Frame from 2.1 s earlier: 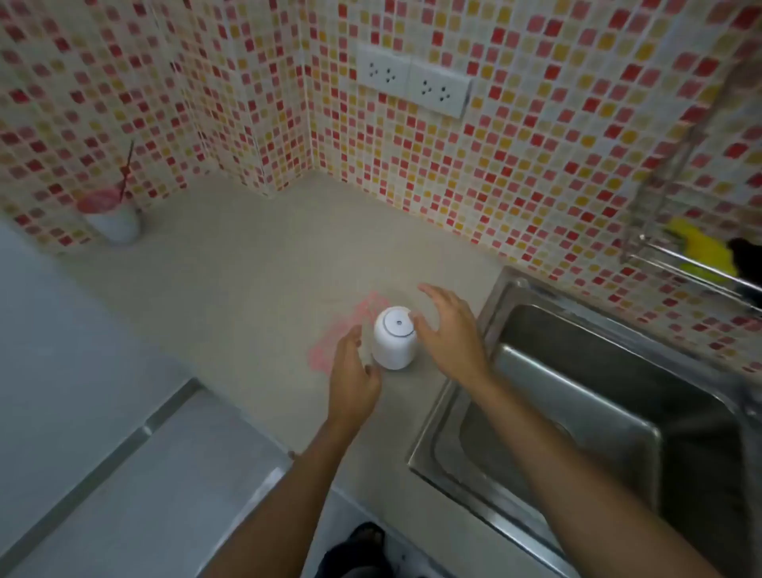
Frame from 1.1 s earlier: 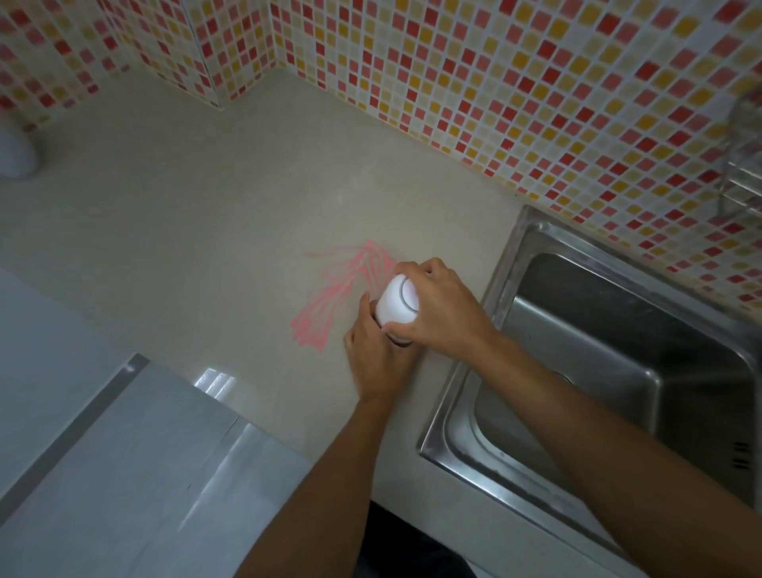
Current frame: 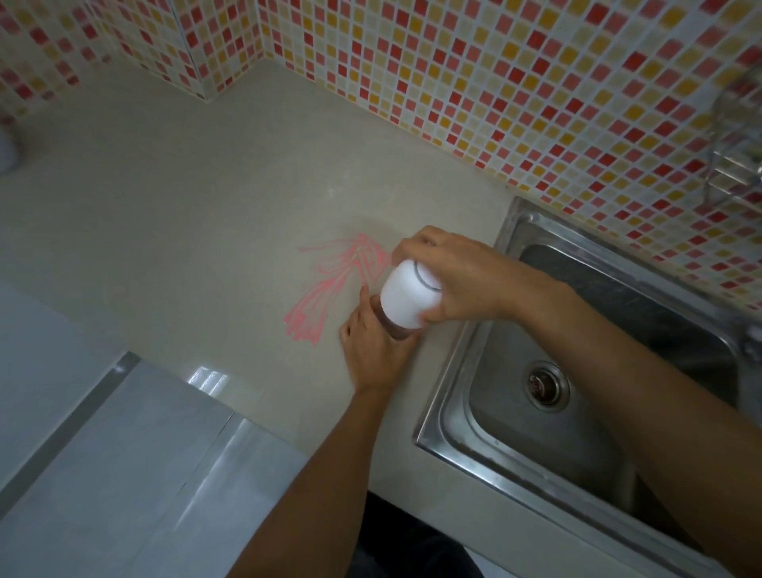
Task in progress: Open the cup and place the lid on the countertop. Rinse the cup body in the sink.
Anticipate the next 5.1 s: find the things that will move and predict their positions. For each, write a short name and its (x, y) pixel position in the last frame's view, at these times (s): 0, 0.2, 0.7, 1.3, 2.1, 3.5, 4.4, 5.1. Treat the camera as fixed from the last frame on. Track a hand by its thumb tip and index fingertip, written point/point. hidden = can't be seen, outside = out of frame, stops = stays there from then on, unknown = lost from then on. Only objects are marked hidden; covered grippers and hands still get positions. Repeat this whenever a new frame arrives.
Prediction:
white cylindrical cup lid: (411, 293) (445, 255) (473, 267) (459, 270) stops
clear plastic cup body: (396, 327) (404, 306) (404, 305) (403, 306) (561, 400) (722, 385) outside outside
small pinkish-white stick: hidden hidden (479, 237) (461, 268) (472, 262) stops
left hand: (426, 322)/(362, 287) (426, 326)/(364, 285) (423, 324)/(373, 287) (426, 320)/(379, 289) (578, 422)/(565, 382) (718, 425)/(716, 362) outside outside
right hand: (421, 322)/(396, 262) (446, 283)/(452, 217) (460, 290)/(486, 262) (443, 308)/(480, 263) (606, 470)/(643, 454) outside outside outside

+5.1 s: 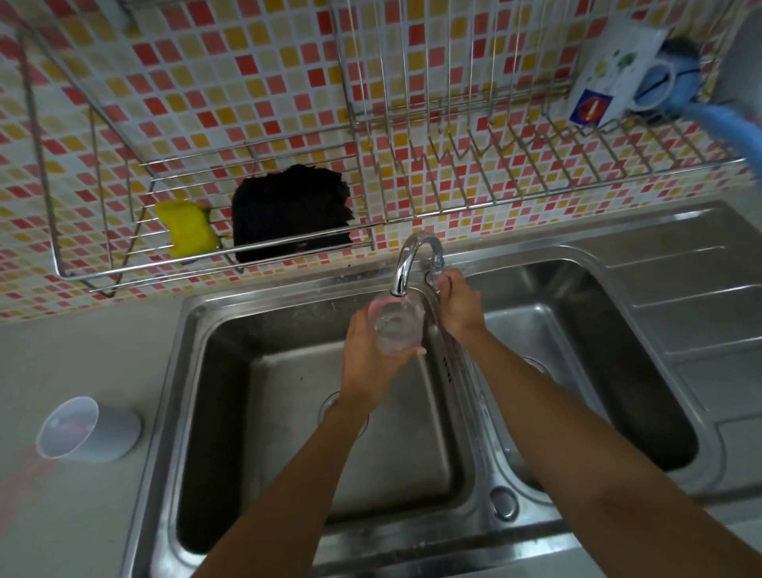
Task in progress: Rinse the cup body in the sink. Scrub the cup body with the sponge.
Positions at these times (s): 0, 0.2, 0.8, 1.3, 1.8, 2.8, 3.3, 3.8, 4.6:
clear plastic cup body: (395, 323) (397, 320) (406, 319) (382, 369) (377, 398) (361, 384) (277, 389) (176, 367) (189, 346)
yellow sponge: (187, 229) (187, 229) (187, 229) (187, 229) (187, 229) (187, 229) (187, 229) (183, 229) (219, 345)
left hand: (426, 353)/(395, 304) (428, 349)/(390, 303) (433, 347)/(399, 298) (390, 399)/(381, 355) (369, 426)/(366, 373) (355, 413)/(355, 360) (299, 420)/(259, 370) (187, 396)/(161, 350) (202, 382)/(173, 306)
right hand: (442, 276)/(439, 287) (442, 278)/(440, 287) (440, 279)/(439, 284) (455, 390)/(451, 359) (457, 390)/(452, 360) (459, 390)/(452, 358) (359, 376)/(353, 353) (145, 223)/(160, 206) (229, 365)/(206, 356)

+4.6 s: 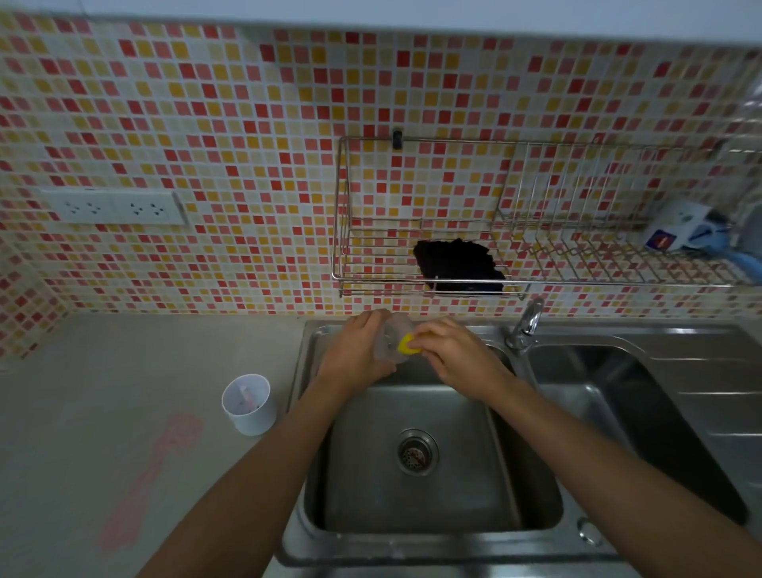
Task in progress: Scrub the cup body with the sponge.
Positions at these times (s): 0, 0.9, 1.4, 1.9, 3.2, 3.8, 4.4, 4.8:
left hand: (397, 367)/(388, 311) (409, 363)/(387, 298) (402, 363)/(397, 302) (402, 374)/(405, 322) (412, 366)/(389, 313) (401, 375)/(401, 318) (396, 380)/(402, 319) (416, 363)/(393, 300)
right hand: (425, 357)/(410, 348) (413, 353)/(401, 345) (422, 354)/(404, 345) (423, 367)/(402, 357) (417, 361)/(401, 350) (413, 371)/(393, 357) (418, 371)/(398, 362) (424, 358)/(405, 339)

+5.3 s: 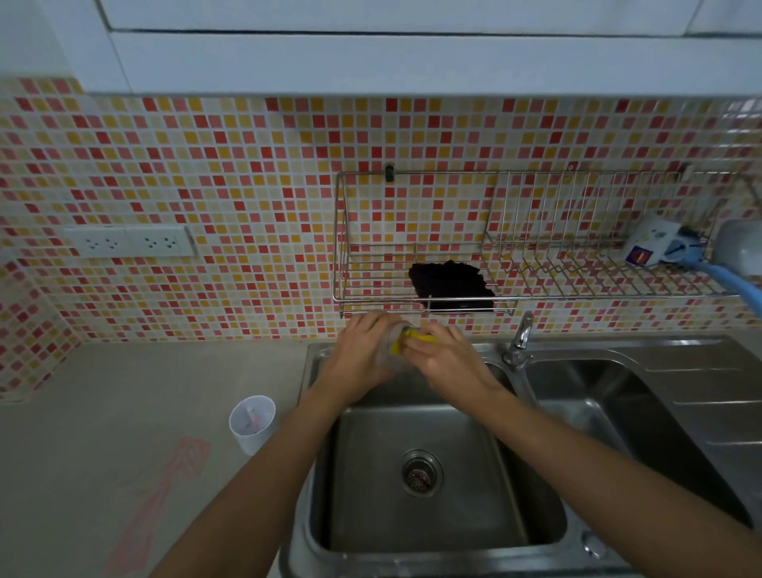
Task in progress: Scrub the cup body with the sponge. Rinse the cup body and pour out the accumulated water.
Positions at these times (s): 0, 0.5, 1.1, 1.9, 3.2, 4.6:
clear plastic cup body: (392, 347) (397, 347) (394, 349) (383, 359) (335, 383) (504, 381)
yellow sponge: (411, 341) (408, 365) (406, 351) (389, 375) (379, 272) (385, 290)
left hand: (407, 369)/(402, 320) (400, 363)/(403, 319) (402, 376)/(395, 318) (391, 387)/(388, 333) (344, 408)/(336, 353) (518, 408)/(505, 367)
right hand: (426, 367)/(400, 350) (405, 370)/(387, 363) (418, 373)/(400, 358) (405, 386)/(384, 374) (378, 255)/(382, 254) (514, 376)/(499, 360)

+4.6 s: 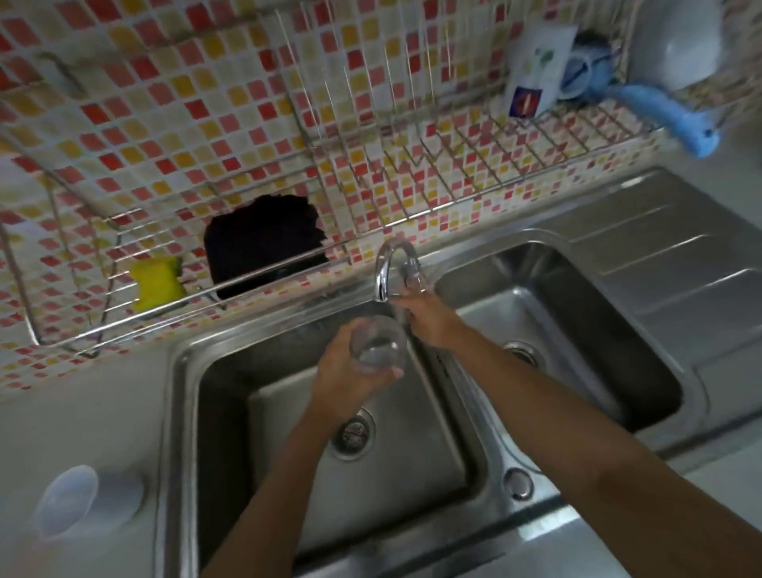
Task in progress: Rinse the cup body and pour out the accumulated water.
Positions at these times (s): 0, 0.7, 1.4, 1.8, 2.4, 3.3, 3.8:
clear plastic cup body: (377, 346) (409, 345) (409, 357) (400, 342) (392, 334) (382, 426) (331, 456)
left hand: (401, 375)/(375, 327) (430, 368)/(402, 329) (428, 384)/(405, 345) (422, 365)/(396, 328) (415, 353)/(381, 319) (389, 453)/(370, 400) (345, 492)/(368, 456)
right hand: (412, 311)/(395, 294) (408, 305)/(399, 300) (407, 304)/(400, 301) (406, 308)/(399, 303) (413, 278)/(412, 287) (423, 428)/(424, 410) (415, 473)/(418, 442)

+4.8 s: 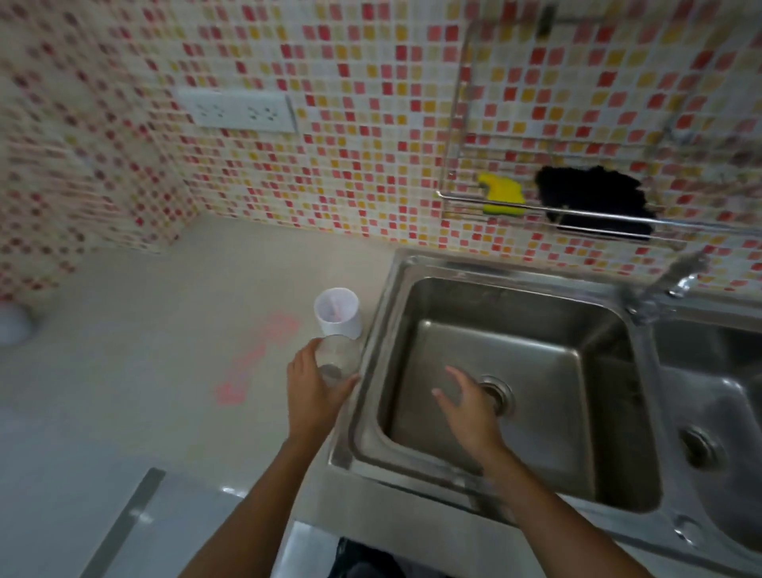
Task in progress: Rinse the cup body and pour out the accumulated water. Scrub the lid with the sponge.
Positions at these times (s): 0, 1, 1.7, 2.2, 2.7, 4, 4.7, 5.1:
clear plastic cup body: (336, 360) (300, 364) stops
yellow sponge: (502, 194) (502, 194) (502, 194) (485, 187) (512, 257) (530, 268) (522, 271) (530, 272)
small pinkish-white stick: (337, 309) (326, 307) (338, 262) (409, 246) (481, 261) (520, 273) (505, 258) (516, 275)
left hand: (362, 377)/(323, 343) (323, 305)/(333, 301) (333, 256)/(337, 248) (395, 248)/(397, 239) (467, 269)/(471, 261) (520, 276)/(516, 269) (508, 251)/(513, 258) (514, 284)/(518, 270)
right hand: (434, 395)/(445, 373) (318, 327)/(339, 294) (389, 216)/(396, 187) (483, 189)/(487, 180) (509, 261)/(512, 226) (541, 288)/(538, 258) (518, 290)/(524, 247) (539, 290)/(538, 259)

